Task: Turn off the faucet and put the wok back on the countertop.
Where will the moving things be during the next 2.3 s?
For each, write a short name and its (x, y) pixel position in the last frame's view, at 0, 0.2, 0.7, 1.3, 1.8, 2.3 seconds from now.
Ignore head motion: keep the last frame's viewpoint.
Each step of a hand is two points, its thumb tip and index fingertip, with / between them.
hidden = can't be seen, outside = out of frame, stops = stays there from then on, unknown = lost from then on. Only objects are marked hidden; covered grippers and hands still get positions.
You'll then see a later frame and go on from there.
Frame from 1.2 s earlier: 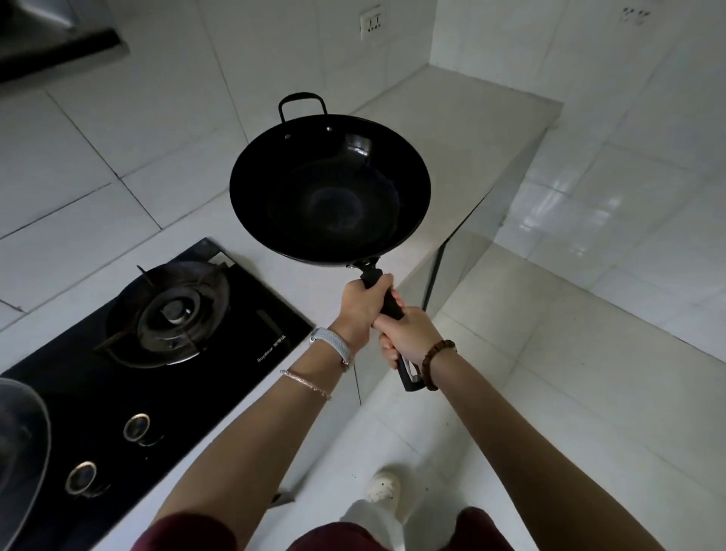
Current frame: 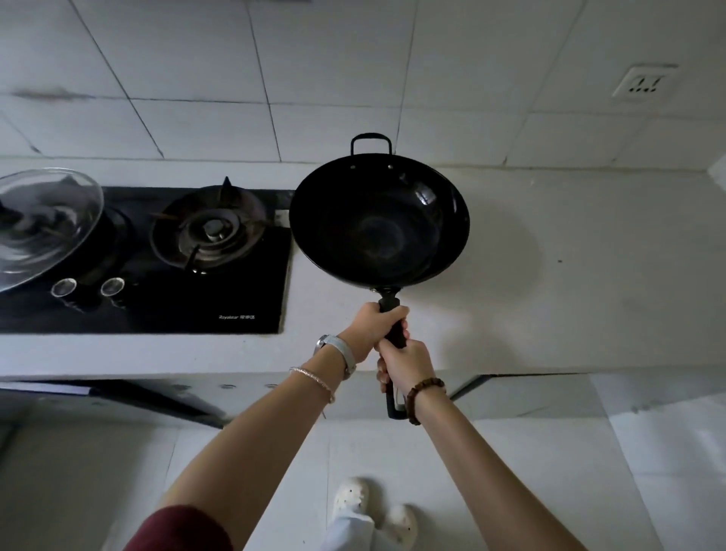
black wok with long handle: (380, 224) (379, 216) (383, 207) (383, 198) stops
left hand: (407, 312)/(404, 321) (403, 302)/(400, 310) (401, 287)/(400, 293) (406, 274)/(401, 283) (400, 274)/(399, 286) (432, 276)/(432, 281)
right hand: (378, 344)/(376, 351) (374, 332)/(371, 339) (378, 314)/(375, 318) (377, 301)/(375, 310) (379, 299)/(386, 303) (436, 292)/(445, 293)

